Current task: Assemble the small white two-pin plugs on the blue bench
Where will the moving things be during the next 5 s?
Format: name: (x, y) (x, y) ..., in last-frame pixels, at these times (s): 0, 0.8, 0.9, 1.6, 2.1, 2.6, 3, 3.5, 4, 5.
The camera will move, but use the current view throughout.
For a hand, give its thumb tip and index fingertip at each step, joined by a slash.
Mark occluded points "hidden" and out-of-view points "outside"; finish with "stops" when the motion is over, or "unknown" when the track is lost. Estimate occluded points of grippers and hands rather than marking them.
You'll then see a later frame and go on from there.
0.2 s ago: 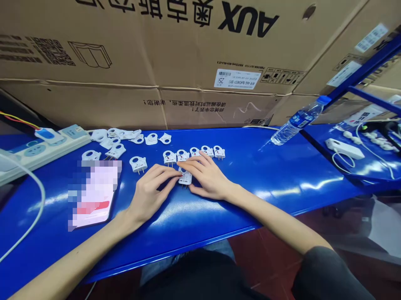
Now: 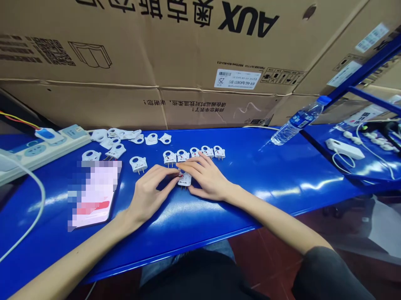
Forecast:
white two-pin plug with ring: (185, 178) (185, 177) (185, 176) (176, 167) (152, 157) (155, 159) stops
white two-pin plug with ring: (138, 163) (138, 163) (138, 163) (138, 163) (140, 163) (141, 164) (141, 163) (185, 174) (185, 172) (184, 175)
left hand: (178, 177)/(181, 174) (176, 178)/(182, 175) (175, 177)/(181, 173) (172, 175)/(173, 171) (151, 164)/(150, 162) (141, 166)/(143, 159) (140, 165)/(139, 161) (177, 184)/(184, 183) (174, 181)/(177, 179) (174, 180)/(179, 176)
right hand: (188, 184)/(176, 167) (188, 183)/(176, 165) (189, 182)/(177, 163) (187, 180)/(177, 160) (187, 180)/(177, 160) (187, 180)/(178, 160) (188, 179)/(179, 160) (189, 182)/(179, 159) (192, 178)/(181, 164) (191, 181)/(181, 165)

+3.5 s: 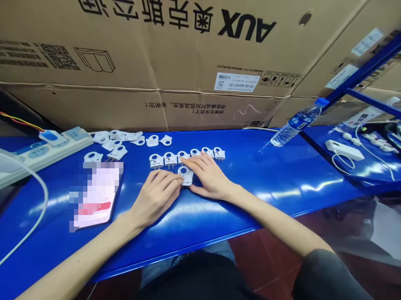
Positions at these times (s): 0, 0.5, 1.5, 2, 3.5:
white two-pin plug with ring: (186, 175) (186, 173) (185, 177) (182, 179) (135, 169)
left hand: (178, 185)/(184, 184) (175, 182)/(178, 180) (175, 181)/(180, 177) (176, 181)/(181, 177) (139, 171)/(137, 169)
right hand: (189, 183)/(180, 160) (193, 179)/(182, 165) (192, 182)/(182, 166) (188, 185)/(181, 168) (207, 204)/(209, 177)

